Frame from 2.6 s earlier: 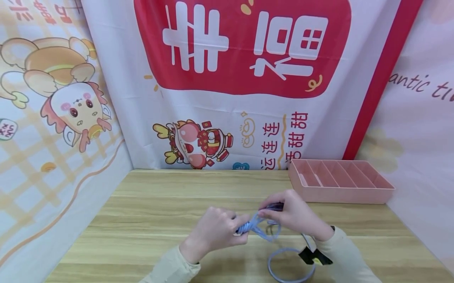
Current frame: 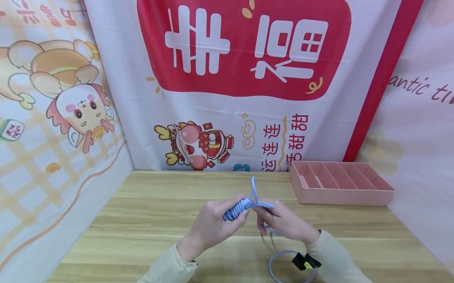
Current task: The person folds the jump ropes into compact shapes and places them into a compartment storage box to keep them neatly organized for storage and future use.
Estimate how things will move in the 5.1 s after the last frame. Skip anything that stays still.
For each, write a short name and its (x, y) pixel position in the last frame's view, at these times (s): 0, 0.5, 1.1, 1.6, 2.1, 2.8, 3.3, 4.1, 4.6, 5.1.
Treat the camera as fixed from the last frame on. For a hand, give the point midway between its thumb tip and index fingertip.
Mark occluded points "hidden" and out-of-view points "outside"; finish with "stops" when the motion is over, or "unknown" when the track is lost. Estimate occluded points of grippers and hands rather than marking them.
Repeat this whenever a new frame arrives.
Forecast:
light blue jump rope: (240, 208) (235, 202) (235, 203) (233, 202) (227, 195) (222, 191) (227, 197) (235, 205) (237, 208) (237, 212)
left hand: (244, 207) (239, 200) (240, 201) (239, 201) (232, 193) (227, 189) (229, 195) (236, 209) (234, 210) (232, 214)
right hand: (246, 210) (242, 219) (243, 212) (252, 218) (245, 209) (246, 206) (245, 208) (243, 214) stops

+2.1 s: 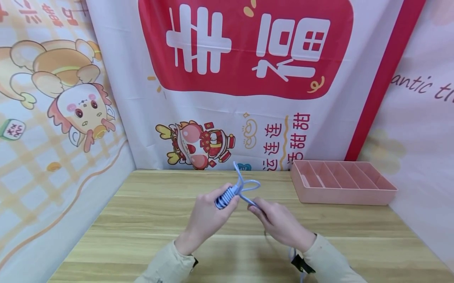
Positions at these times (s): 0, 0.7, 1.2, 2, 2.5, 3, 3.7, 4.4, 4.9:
light blue jump rope: (229, 195) (225, 191) (229, 197) (238, 205) (239, 208) (239, 212) (240, 223) (247, 228) (248, 227)
left hand: (235, 193) (229, 189) (231, 195) (239, 209) (236, 210) (235, 213) (236, 225) (247, 228) (250, 224)

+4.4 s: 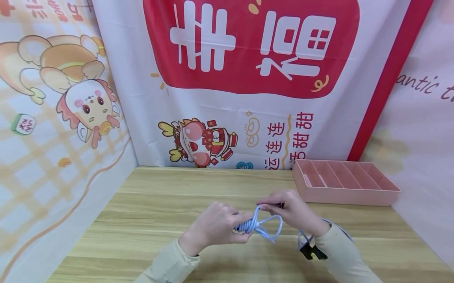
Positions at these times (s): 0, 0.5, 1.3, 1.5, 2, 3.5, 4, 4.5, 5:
light blue jump rope: (249, 226) (249, 224) (242, 207) (240, 204) (236, 198) (236, 194) (230, 190) (237, 202) (239, 208)
left hand: (249, 226) (252, 221) (248, 206) (246, 202) (242, 196) (240, 190) (235, 188) (240, 202) (241, 210)
right hand: (256, 205) (253, 207) (251, 209) (251, 204) (248, 206) (248, 213) (248, 212) (248, 216) (248, 216)

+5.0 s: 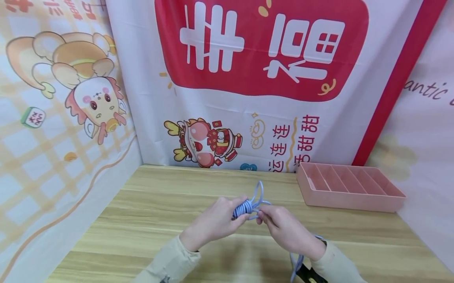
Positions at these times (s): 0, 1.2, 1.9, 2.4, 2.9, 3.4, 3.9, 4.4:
light blue jump rope: (245, 208) (250, 210) (250, 210) (248, 215) (252, 229) (254, 228) (256, 225) (252, 207)
left hand: (247, 210) (249, 211) (250, 213) (241, 217) (247, 232) (257, 231) (261, 223) (259, 204)
right hand: (254, 217) (252, 221) (251, 223) (260, 221) (270, 211) (267, 206) (262, 209) (262, 220)

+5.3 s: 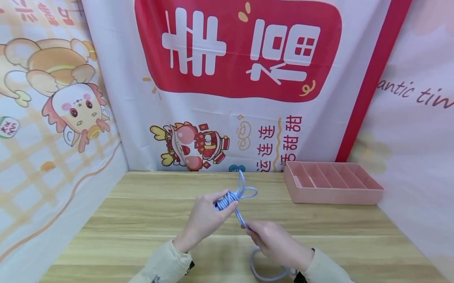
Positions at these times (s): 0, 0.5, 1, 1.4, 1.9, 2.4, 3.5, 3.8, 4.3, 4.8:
light blue jump rope: (230, 200) (235, 209) (237, 210) (238, 212) (241, 218) (241, 220) (250, 238) (255, 244) (250, 229) (246, 217)
left hand: (234, 198) (237, 205) (238, 208) (240, 213) (241, 219) (237, 221) (256, 240) (258, 247) (254, 226) (254, 215)
right hand: (241, 231) (247, 235) (253, 226) (250, 224) (244, 228) (245, 231) (254, 227) (258, 224) (254, 214) (252, 217)

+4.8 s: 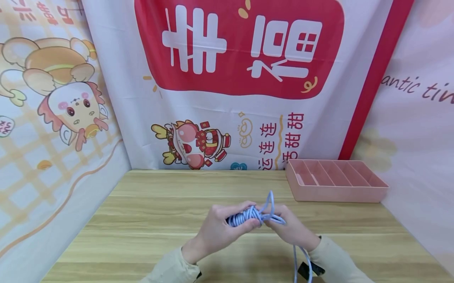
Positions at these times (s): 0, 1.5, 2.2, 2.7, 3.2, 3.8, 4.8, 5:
light blue jump rope: (247, 216) (246, 215) (245, 224) (248, 237) (251, 232) (246, 214) (240, 203) (241, 205)
left hand: (254, 214) (239, 209) (243, 227) (246, 238) (257, 234) (253, 212) (244, 199) (245, 201)
right hand: (253, 216) (244, 228) (245, 233) (257, 232) (261, 215) (256, 218) (268, 191) (269, 188)

